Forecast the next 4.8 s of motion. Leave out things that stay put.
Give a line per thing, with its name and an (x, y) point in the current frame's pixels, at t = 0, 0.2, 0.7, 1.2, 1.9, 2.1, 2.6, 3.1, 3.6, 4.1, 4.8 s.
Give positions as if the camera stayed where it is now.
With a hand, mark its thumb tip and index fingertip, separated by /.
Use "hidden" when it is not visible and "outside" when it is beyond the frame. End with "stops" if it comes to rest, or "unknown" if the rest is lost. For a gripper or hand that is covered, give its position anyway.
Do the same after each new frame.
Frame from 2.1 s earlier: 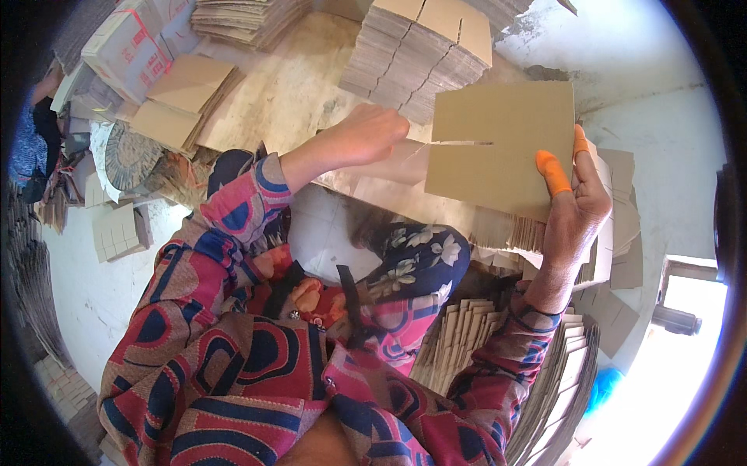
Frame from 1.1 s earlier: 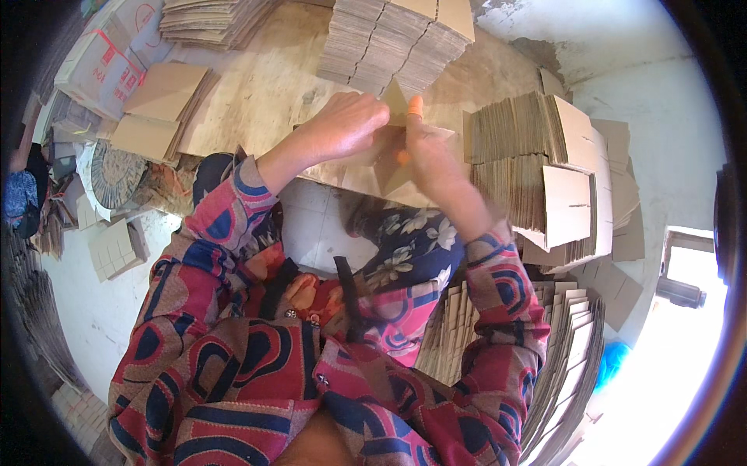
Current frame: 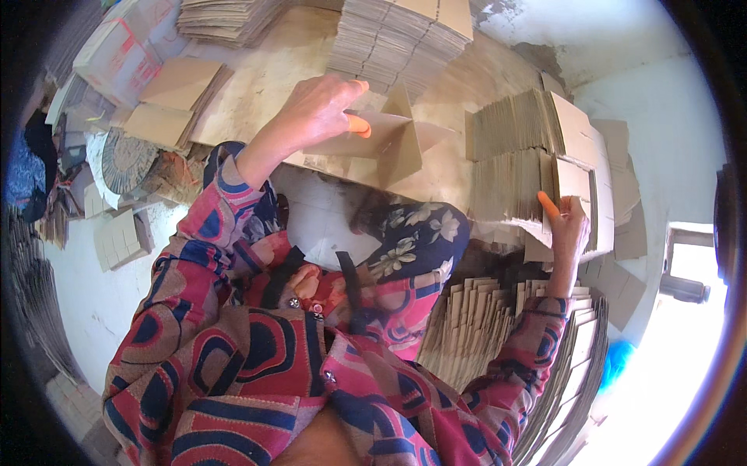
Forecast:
long two-slot cardboard strip: (371, 137) (366, 136) (358, 138) (356, 129) (378, 128) (378, 125) (365, 157) (337, 156) (173, 92) (170, 105) (170, 105)
single-slot cardboard card: (404, 134) (404, 134) (404, 134) (399, 173) (410, 116) (417, 137) (396, 179) (386, 162) hidden hidden hidden
single-slot cardboard card: (573, 192) (583, 169) (430, 95) (355, 107) (352, 136) (351, 149) (337, 162) (289, 167) hidden hidden hidden
left hand: (365, 130)/(362, 92) (341, 127)/(335, 86) (338, 123)/(341, 122) (348, 126)/(347, 122) (348, 131)/(355, 116) (358, 126)/(379, 88) (357, 144)/(386, 111) (309, 148)/(315, 134) (192, 105)/(184, 102) (294, 162)/(288, 148) (304, 125)/(299, 110)
right hand: (551, 198)/(564, 206) (571, 191)/(582, 190) (494, 97)/(525, 50) (403, 111)/(419, 49) (382, 139)/(422, 88) (408, 130)/(446, 98) (421, 161)/(407, 143) (416, 167)/(418, 141) (397, 229)/(402, 220) (549, 149)/(578, 154) (556, 145)/(561, 152)

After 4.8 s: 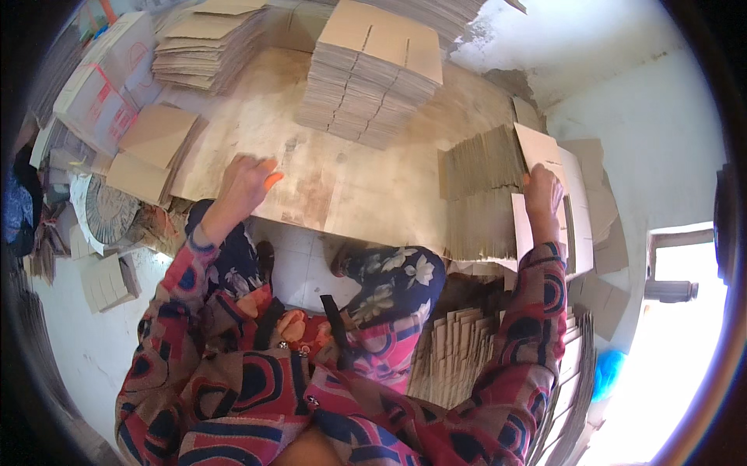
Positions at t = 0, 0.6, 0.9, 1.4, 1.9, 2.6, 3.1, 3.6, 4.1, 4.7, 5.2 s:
single-slot cardboard card: (538, 154) (550, 124) (512, 126) (542, 149) (520, 169) (444, 170) (446, 168) (405, 177) (381, 188) (381, 203) (381, 203)
long two-slot cardboard strip: (385, 38) (389, 41) (385, 42) (388, 44) (358, 185) (356, 191) (349, 196) (341, 203) (355, 203) (357, 207) (341, 208)
single-slot cardboard card: (536, 229) (536, 229) (536, 229) (536, 229) (536, 229) (536, 229) (536, 229) (536, 229) (536, 229) (541, 226) (481, 193)
left hand: (278, 179)/(273, 164) (370, 69)/(368, 59) (364, 65)/(362, 60) (393, 26)/(405, 14) (336, 183)/(338, 178) (338, 178)/(342, 178) (338, 179)/(338, 178) (341, 184)/(338, 183) (343, 183)/(344, 184) (337, 199)/(330, 169) (327, 202)/(316, 171)
right hand: (528, 176)/(533, 183) (577, 181)/(585, 169) (540, 196)/(550, 184) (557, 233)/(576, 220) (563, 234)/(586, 212) (502, 200)/(520, 165) (503, 201)/(517, 167) (440, 187)/(447, 167) (407, 213)/(412, 173) (513, 242)/(531, 239) (525, 230)/(561, 196)

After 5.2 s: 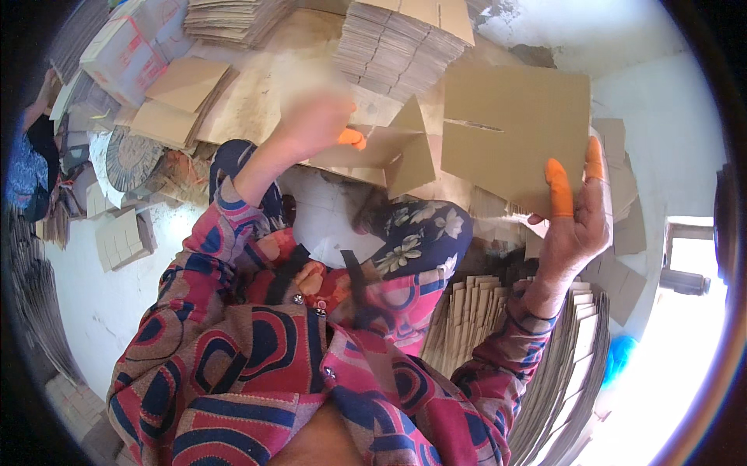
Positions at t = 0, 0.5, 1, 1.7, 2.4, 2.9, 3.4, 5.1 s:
single-slot cardboard card: (411, 149) (392, 179) (403, 189) (435, 131) (412, 187) (400, 178) hidden hidden
long two-slot cardboard strip: (373, 149) (361, 155) (362, 154) (405, 142) (383, 165) (366, 171) (159, 94) (175, 98)
single-slot cardboard card: (514, 134) (438, 101) (417, 107) (369, 145) (366, 167) hidden hidden hidden
single-slot cardboard card: (565, 124) (565, 124) (565, 124) (565, 124) (565, 124) (565, 124) (565, 124) (583, 151)
left hand: (360, 143)/(349, 114) (359, 139)/(354, 137) (357, 136)/(353, 135) (367, 140)/(359, 137) (379, 146)/(400, 115) (369, 160)/(375, 153) (187, 110)/(184, 89) (332, 105)/(335, 89)
right hand: (556, 170)/(589, 140) (498, 117)/(525, 79) (479, 114)/(497, 72) (392, 175)/(396, 135) (417, 164)/(414, 141) (414, 170)/(404, 133) (358, 217)/(359, 206) (590, 212)/(614, 193)

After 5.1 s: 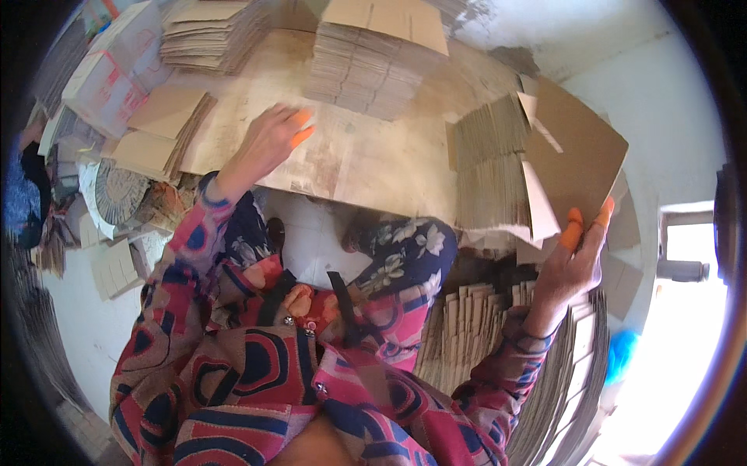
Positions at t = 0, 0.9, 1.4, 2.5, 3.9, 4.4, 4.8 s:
single-slot cardboard card: (568, 157) (506, 139) (569, 151) (470, 140) (392, 158) stops
long two-slot cardboard strip: (389, 17) (394, 17) (408, 150) (371, 164) (366, 164) (369, 154) (353, 156)
left hand: (309, 131)/(311, 114) (386, 28)/(386, 18) (375, 148)/(371, 142) (371, 152)/(368, 144) (365, 150)/(359, 144) (369, 163)/(354, 138) (359, 144)/(350, 105)
right hand: (578, 220)/(602, 199) (530, 195)/(533, 191) (586, 223)/(611, 211) (523, 163)/(541, 129) (470, 136)/(490, 128) (550, 139)/(556, 148) (553, 148)/(556, 147)

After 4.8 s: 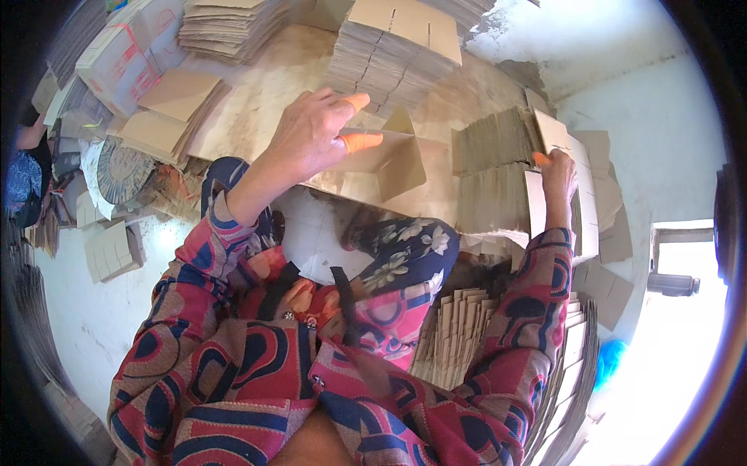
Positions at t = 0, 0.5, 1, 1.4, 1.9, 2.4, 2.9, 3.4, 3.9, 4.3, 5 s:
single-slot cardboard card: (403, 154) (401, 157) (399, 181) (403, 181) (405, 179) (405, 180) (401, 179) (412, 134) (404, 161) (403, 193) (398, 188)
long two-slot cardboard strip: (368, 151) (364, 154) (356, 151) (355, 151) (352, 150) (348, 151) (350, 139) (377, 138) (375, 142) (374, 166) (313, 205)
single-slot cardboard card: (553, 142) (474, 91) (411, 108) (402, 108) (390, 105) (381, 106) (356, 122) (345, 147) (356, 166) (358, 170) hidden
left hand: (374, 141)/(369, 102) (357, 141)/(348, 136) (355, 135)/(345, 135) (353, 134)/(350, 132) (344, 133)/(353, 131) (351, 135)/(352, 134) (355, 137)/(348, 133) (355, 137)/(350, 134) (370, 142)/(391, 100) (375, 147)/(393, 119) (323, 171)/(321, 160)
right hand: (552, 159)/(555, 158) (545, 113)/(562, 82) (483, 115)/(496, 77) (474, 115)/(482, 80) (460, 103)/(469, 72) (447, 109)/(452, 76) (403, 128)/(413, 92) (383, 171)/(382, 131) (393, 156)/(424, 126) (412, 165)/(410, 133) (412, 189)/(413, 159)

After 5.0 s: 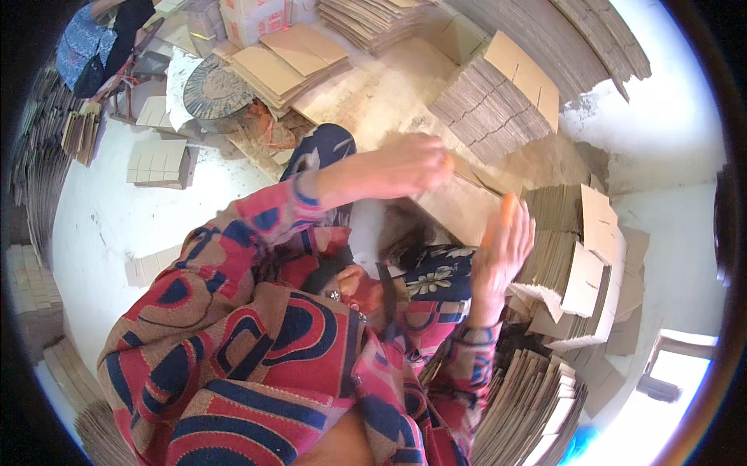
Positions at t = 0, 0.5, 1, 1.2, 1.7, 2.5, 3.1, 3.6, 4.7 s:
long two-slot cardboard strip: (455, 198) (272, 50) (303, 61) stops
single-slot cardboard card: (599, 224) (599, 224) (599, 224) (599, 224) (599, 224) (599, 224) (599, 224) (604, 228) (569, 190)
left hand: (426, 175)/(428, 165) (290, 68)/(283, 60) (346, 174)/(345, 147) (338, 171)/(341, 145) (337, 189)/(340, 171) (345, 196)/(350, 172) (329, 338)/(510, 255) (414, 327)/(542, 240) (498, 86)/(503, 81)
right hand: (492, 220)/(504, 195) (526, 302)/(543, 258) outside/(628, 456) outside outside outside/(654, 427) (582, 241)/(608, 245) (589, 239)/(594, 240) (575, 242)/(576, 245)

